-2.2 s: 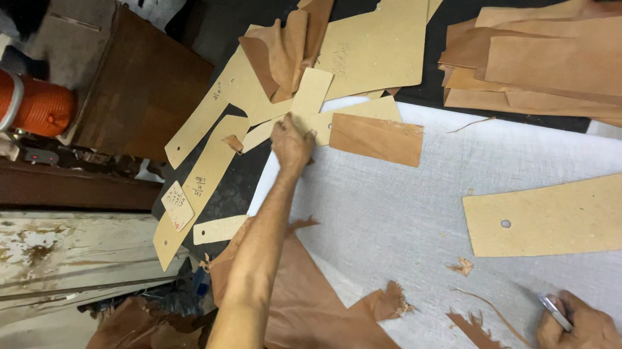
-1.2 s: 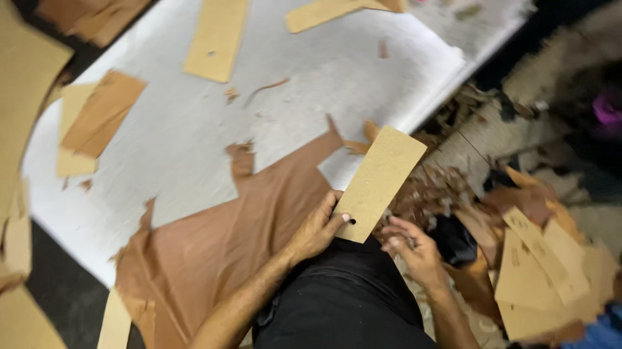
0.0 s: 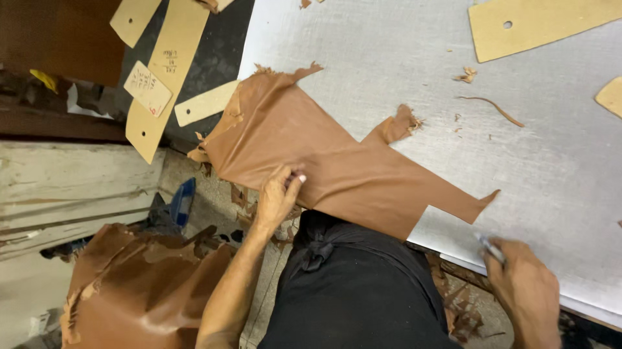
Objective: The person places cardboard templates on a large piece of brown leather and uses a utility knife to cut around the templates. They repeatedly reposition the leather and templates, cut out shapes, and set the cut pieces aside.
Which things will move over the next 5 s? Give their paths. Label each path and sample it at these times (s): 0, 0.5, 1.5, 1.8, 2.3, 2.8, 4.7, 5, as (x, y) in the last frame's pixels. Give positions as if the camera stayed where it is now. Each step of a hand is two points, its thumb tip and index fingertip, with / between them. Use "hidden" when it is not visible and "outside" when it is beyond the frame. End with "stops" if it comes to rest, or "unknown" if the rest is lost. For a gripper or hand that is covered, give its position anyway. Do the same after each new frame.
large brown leather hide: (321, 165) (319, 161) (321, 167) (320, 170) (413, 312) (396, 150) (429, 261) (373, 207)
utility knife: (491, 248) (479, 220) (427, 234) (420, 224) (460, 223) (536, 222) hidden hidden
left hand: (302, 178)/(302, 168) (390, 147)/(385, 136) (343, 141)/(343, 120) (276, 111)/(264, 92) (332, 246)/(331, 235) (214, 75)/(218, 64) (300, 179)/(298, 174) (158, 133)/(156, 134)
right hand: (489, 255)/(493, 249) (464, 219)/(489, 226) (416, 228)/(423, 236) (411, 219)/(419, 222) outside (545, 210)/(594, 185) unknown

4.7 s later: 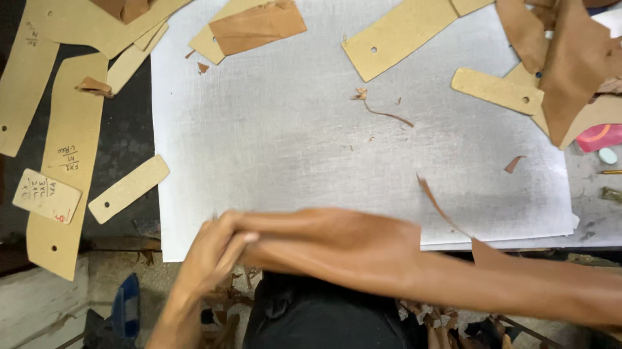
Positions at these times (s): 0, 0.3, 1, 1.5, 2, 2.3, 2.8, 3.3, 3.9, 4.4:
large brown leather hide: (389, 257) (325, 230) (278, 206) (279, 203) (275, 194) stops
utility knife: hidden hidden (400, 204) (458, 155) (453, 210) (444, 115) (451, 109) (460, 118) (446, 111) (448, 110)
small rectangular cardboard template: (219, 29) (219, 29) (219, 29) (219, 29) (219, 29) (219, 29) (219, 29) (193, 39) (374, 137) (374, 141)
left hand: (250, 229)/(246, 225) (76, 239)/(73, 241) (174, 191)/(148, 174) (355, 227)/(348, 187) (421, 174)/(409, 130) (405, 187)/(402, 144) (269, 90)/(255, 59) (199, 67)/(166, 30) (335, 182)/(338, 148) (331, 183)/(333, 149)

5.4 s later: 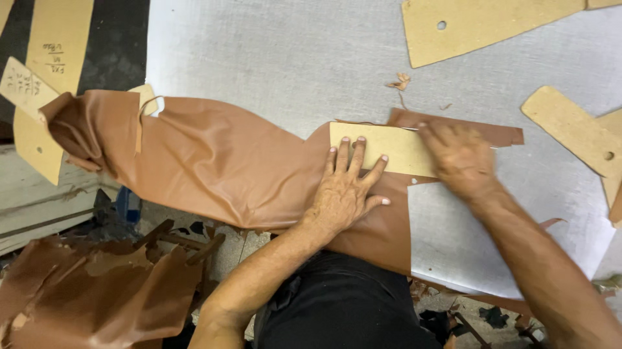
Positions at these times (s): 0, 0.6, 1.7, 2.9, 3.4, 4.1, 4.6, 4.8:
utility knife: hidden (447, 141) hidden (467, 194) (483, 267) (496, 295) (506, 318) (493, 241)
small rectangular cardboard template: (387, 149) (387, 149) (387, 149) (387, 149) (445, 211) outside hidden hidden
tan rectangular leather piece: outside outside outside outside outside outside (394, 151) (405, 146)
left hand: (389, 203)/(383, 157) (412, 184)/(433, 142) (417, 149)/(410, 146) (372, 148)/(411, 154) (344, 41)/(366, 14) (297, 3)/outside (377, 193)/(389, 145) (386, 159)/(392, 129)
right hand: (439, 145)/(424, 123) (453, 158)/(454, 146) (342, 149)/(348, 142) (492, 210)/(482, 196) (461, 251)/(459, 252) outside (503, 299)/(505, 297) (495, 238)/(496, 233)

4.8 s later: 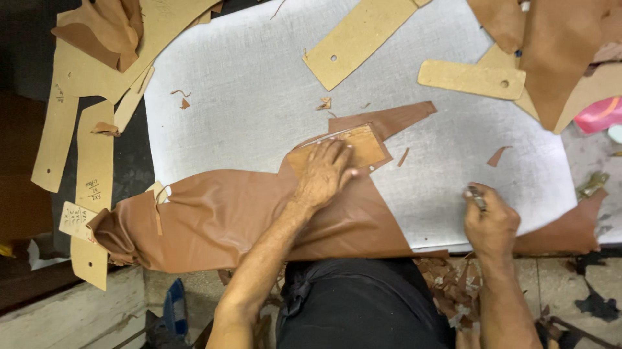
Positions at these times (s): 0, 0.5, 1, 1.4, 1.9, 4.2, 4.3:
large brown leather hide: (258, 213) (258, 213) (258, 213) (258, 213) (258, 213) (370, 176) (367, 175)
utility knife: (477, 198) (454, 149) (454, 171) (463, 167) (409, 113) (600, 186) (578, 197)
tan rectangular leather piece: (350, 149) (353, 149) (392, 41) outside hidden hidden hidden
brown rectangular leather piece: hidden (337, 171) (387, 13) outside hidden hidden hidden
left hand: (351, 169)/(344, 145) (337, 150)/(335, 137) (357, 35)/(366, 10) outside (348, 146)/(346, 146) (338, 185)/(325, 151) (319, 176)/(306, 144)
right hand: (477, 194)/(476, 190) (459, 145)/(460, 143) (459, 162)/(461, 160) (465, 156)/(467, 159) (409, 121)/(424, 112) (569, 190)/(579, 195) (561, 193)/(572, 199)

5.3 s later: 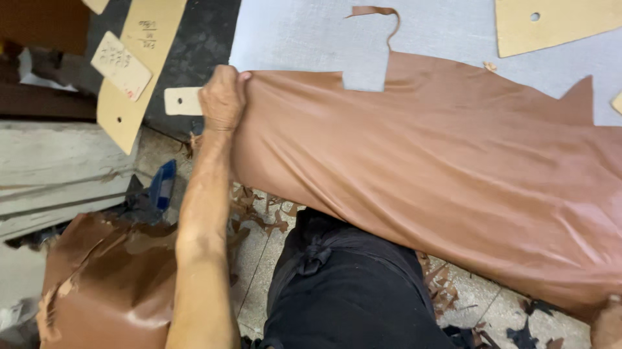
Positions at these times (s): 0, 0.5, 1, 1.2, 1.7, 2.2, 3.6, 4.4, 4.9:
large brown leather hide: (428, 170) (409, 145) (388, 139) (398, 147) (391, 151) (378, 156) (365, 134) stops
utility knife: hidden (569, 287) hidden hidden hidden hidden hidden outside outside

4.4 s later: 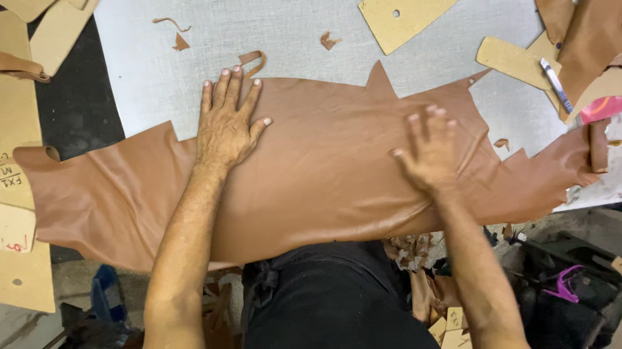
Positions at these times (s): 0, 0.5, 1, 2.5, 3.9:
large brown leather hide: (316, 170) (316, 170) (316, 170) (316, 170) (424, 148)
large cardboard sleeve template: hidden outside outside outside (288, 177)
left hand: (271, 121)/(257, 80) (265, 87)/(248, 41) outside outside (182, 230)/(158, 217)
right hand: (390, 149)/(411, 109) (385, 128)/(419, 97) (272, 137)/(282, 90) (311, 202)/(312, 164) (553, 180)/(551, 176)

